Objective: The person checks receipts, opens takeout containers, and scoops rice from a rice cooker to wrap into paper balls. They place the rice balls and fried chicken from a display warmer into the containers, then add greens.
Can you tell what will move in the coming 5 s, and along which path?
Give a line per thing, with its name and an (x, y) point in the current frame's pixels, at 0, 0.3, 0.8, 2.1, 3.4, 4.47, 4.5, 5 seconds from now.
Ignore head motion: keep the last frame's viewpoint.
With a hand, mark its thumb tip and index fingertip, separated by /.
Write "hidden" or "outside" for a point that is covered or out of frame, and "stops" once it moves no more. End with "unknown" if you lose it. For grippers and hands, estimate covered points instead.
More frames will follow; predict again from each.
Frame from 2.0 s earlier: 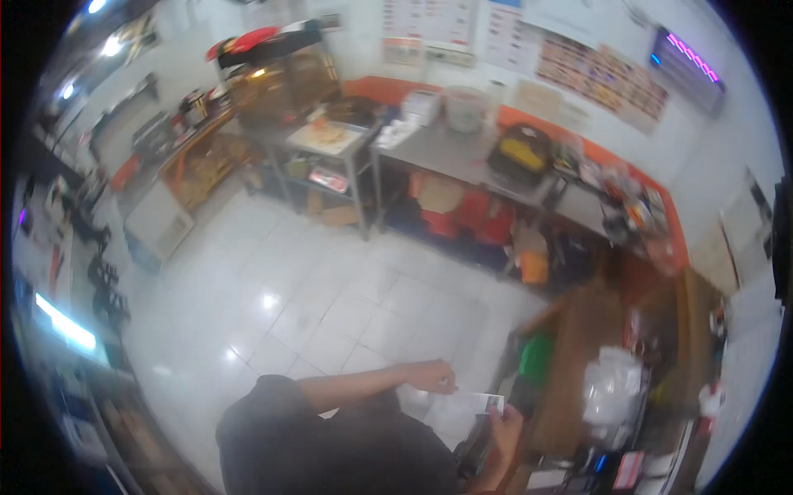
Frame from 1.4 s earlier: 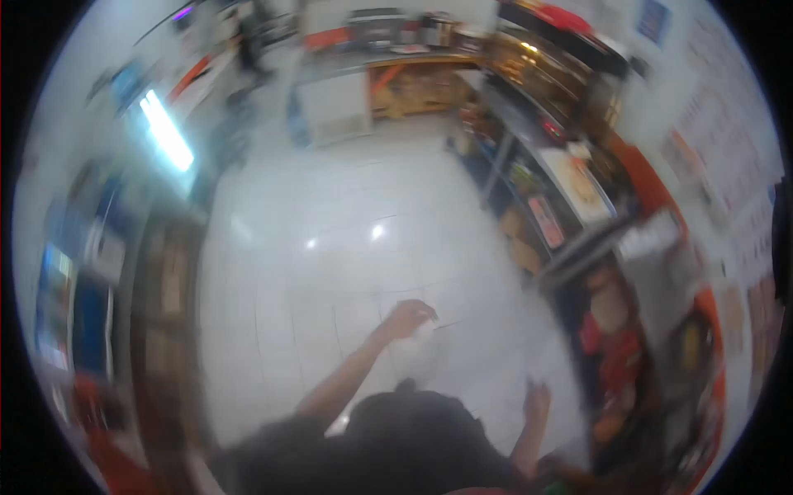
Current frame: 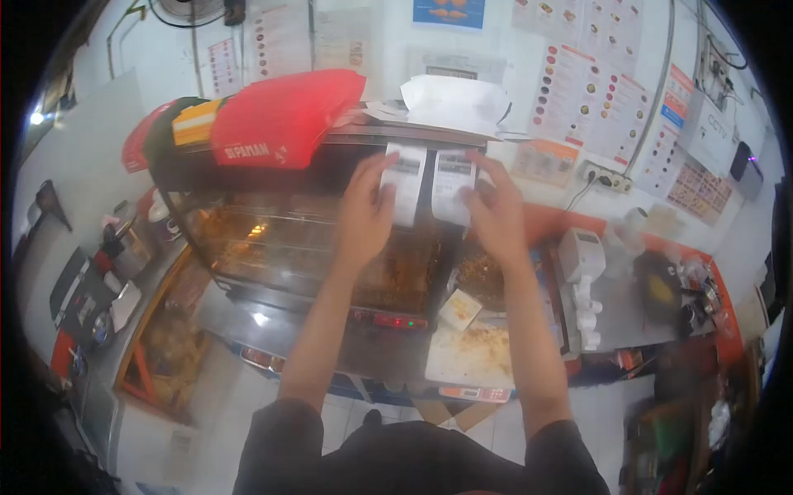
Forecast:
white paper receipt: (403, 183) (402, 167) stops
white paper receipt: (454, 187) (442, 172) (446, 168) stops
red takeout box: hidden hidden hidden hidden hidden (314, 60) (313, 64) (328, 76)
left hand: (392, 187)/(395, 157) (385, 177)/(396, 144) (386, 181)/(400, 144) (317, 70)/(313, 80) (317, 69)/(318, 68) (321, 49)/(314, 48) (321, 49)/(314, 47) (317, 80)/(327, 80)
right hand: (467, 200)/(468, 162) (450, 164)/(458, 153) (457, 170)/(461, 150) (454, 389)/(458, 381) (493, 402)/(498, 393) (488, 389)/(496, 381) (490, 390)/(497, 381) (511, 406)/(518, 396)

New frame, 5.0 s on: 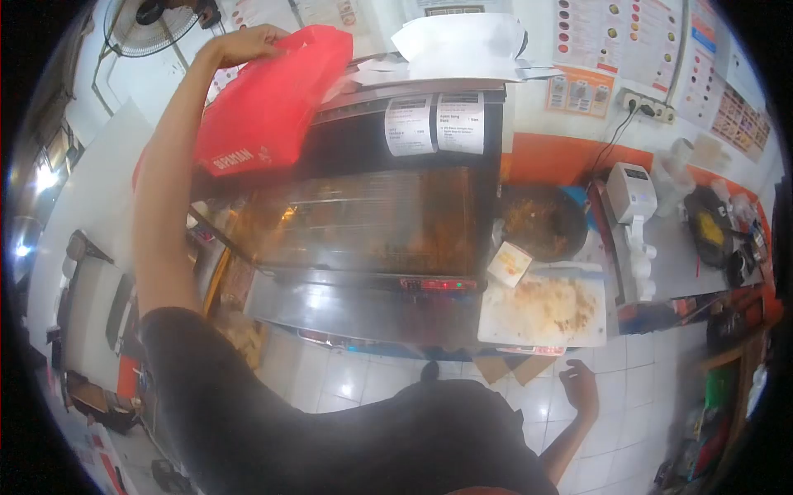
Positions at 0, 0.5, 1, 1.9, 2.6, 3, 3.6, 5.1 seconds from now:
red takeout box: (304, 49) (287, 36) (270, 23) (255, 288) (201, 335) (219, 355) (258, 342) (262, 315)
red takeout box: hidden hidden hidden hidden outside (309, 30) (258, 60) (360, 325)
left hand: (290, 58)/(305, 54) (280, 31)/(282, 32) (259, 14)/(252, 3) (217, 417)/(230, 430) (185, 344)/(192, 339) (211, 362)/(217, 353) (252, 338)/(254, 332) (250, 342)/(246, 322)
right hand: (563, 375)/(570, 363) (565, 388)/(572, 375) (527, 375)/(537, 360) (231, 451)/(298, 426) unknown

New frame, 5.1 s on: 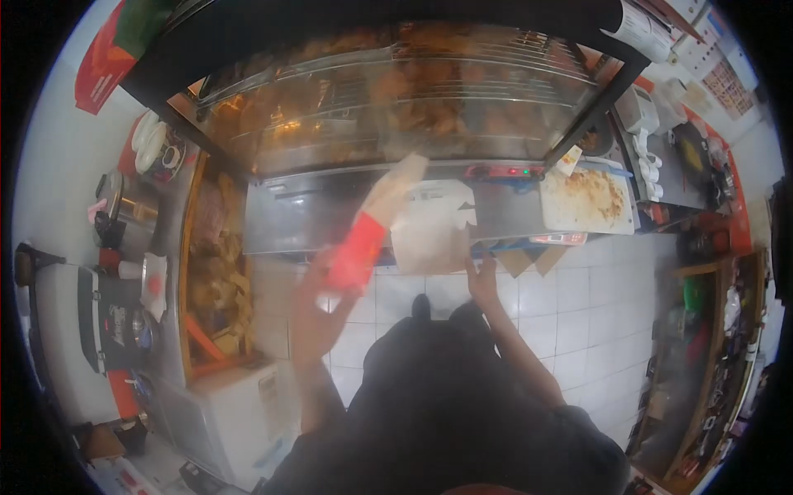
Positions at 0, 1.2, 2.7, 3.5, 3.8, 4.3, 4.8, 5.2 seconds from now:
red takeout box: (369, 233) (483, 265) hidden (512, 204) stops
red takeout box: (432, 226) (461, 209) (455, 226) (396, 258) (383, 262) (340, 286) (394, 264) (385, 269)
left hand: (352, 285)/(340, 252) (410, 272)/(419, 255) (498, 271)/(503, 266) (428, 281)/(418, 256) (371, 279)/(356, 250) (309, 292)/(295, 268) (354, 289)/(375, 276) (362, 277)/(371, 262)
right hand: (468, 259)/(485, 242) (539, 263)/(529, 243) (539, 262)/(544, 257) (467, 252)/(457, 248) (411, 225)/(405, 218) (357, 314)/(332, 277) (413, 236)/(405, 232) (418, 311)/(396, 289)

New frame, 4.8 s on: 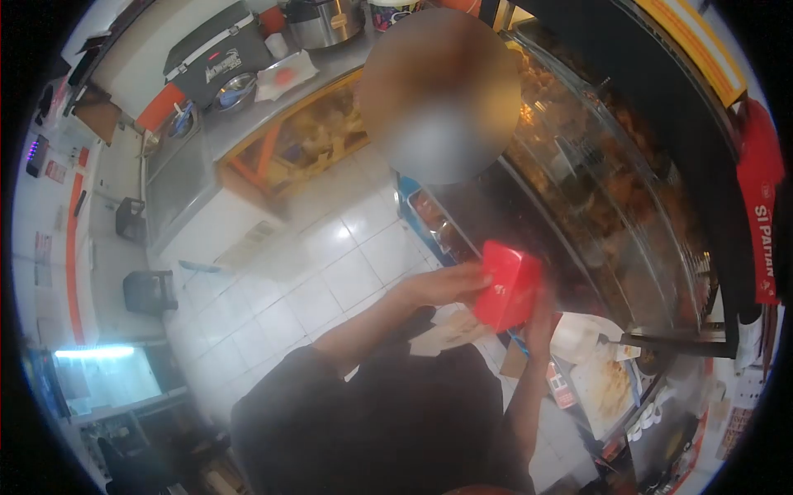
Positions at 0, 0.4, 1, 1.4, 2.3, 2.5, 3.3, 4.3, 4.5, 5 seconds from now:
red takeout box: (582, 338) (582, 338) (593, 345) (577, 328) (592, 329) (600, 333) (616, 346) stops
red takeout box: (502, 287) (506, 293) (541, 285) (534, 275) (559, 278) (581, 285) (591, 297) stops
red and green takeout box: hidden hidden hidden hidden hidden hidden outside hidden hidden (688, 401)
left hand: (491, 280)/(506, 287) (497, 277)/(507, 274) (511, 319)/(518, 318) (501, 269)/(501, 266) (525, 277)/(550, 269) (555, 283)/(576, 271) outside unknown
right hand: (541, 290)/(532, 279) (503, 340)/(517, 314) (574, 355)/(581, 351) (578, 358)/(582, 356) (570, 365)/(580, 361) (564, 370)/(574, 367) (503, 340)/(503, 338) unknown

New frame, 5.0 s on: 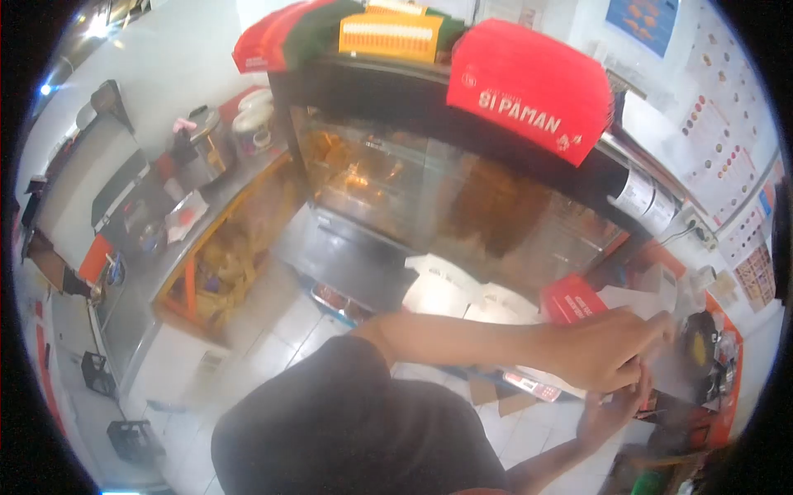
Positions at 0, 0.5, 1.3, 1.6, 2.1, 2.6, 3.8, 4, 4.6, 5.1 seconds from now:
red takeout box: (502, 309) (502, 309) (502, 309) (502, 309) (495, 316) (484, 316) (391, 289) hidden hidden hidden
red takeout box: (439, 290) (439, 290) (439, 290) (439, 290) (436, 289) (430, 286) (374, 273) (374, 273) hidden hidden
red and green takeout box: (601, 309) (540, 380) (519, 316) (564, 348) (563, 355) (539, 341) (423, 311) hidden hidden hidden
left hand: (638, 368)/(665, 339) (563, 359)/(564, 365) (557, 338)/(554, 344) (522, 382)/(524, 380) (468, 311)/(455, 301) (459, 305)/(455, 299) (238, 308)/(239, 309) (197, 295)/(197, 293) (163, 229)/(169, 234) (174, 229)/(171, 236)
right hand: (620, 384)/(648, 364) (592, 380)/(585, 374) (539, 357)/(559, 340) (575, 392)/(592, 378) (539, 390)/(557, 385) (527, 376)/(550, 370) (283, 290)/(287, 293) (248, 267)/(249, 266) (183, 208)/(185, 210) (181, 218)/(178, 214)

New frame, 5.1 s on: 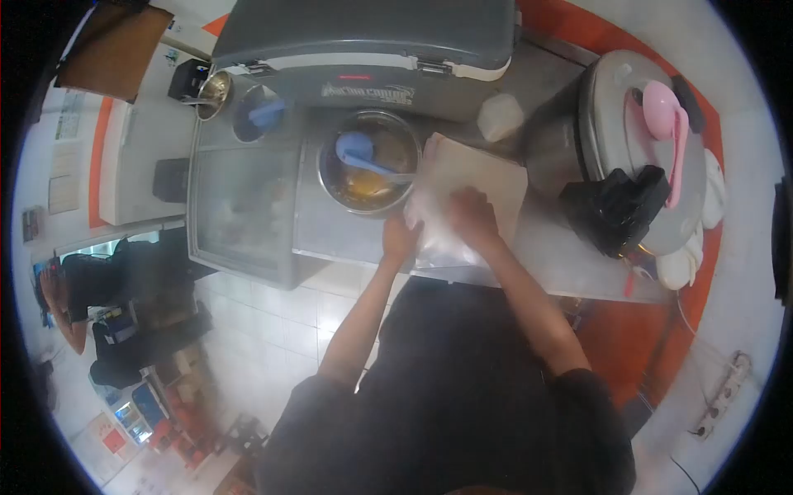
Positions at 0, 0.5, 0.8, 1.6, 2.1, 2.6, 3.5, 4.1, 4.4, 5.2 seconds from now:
pink rice scoop: (665, 124) (665, 124) (665, 124) (678, 307) hidden hidden (616, 200) (621, 200) (635, 175) (486, 216)
rice cooker lid: (644, 148) (644, 148) (644, 148) (647, 150) hidden hidden (735, 86) stops
left hand: (424, 220)/(407, 217) (444, 208)/(419, 193) (438, 212)/(419, 193) (634, 234)/(660, 202) unknown
right hand: (454, 219)/(457, 197) (525, 245)/(542, 231) (686, 181)/(690, 173) (678, 325)/(676, 319) unknown

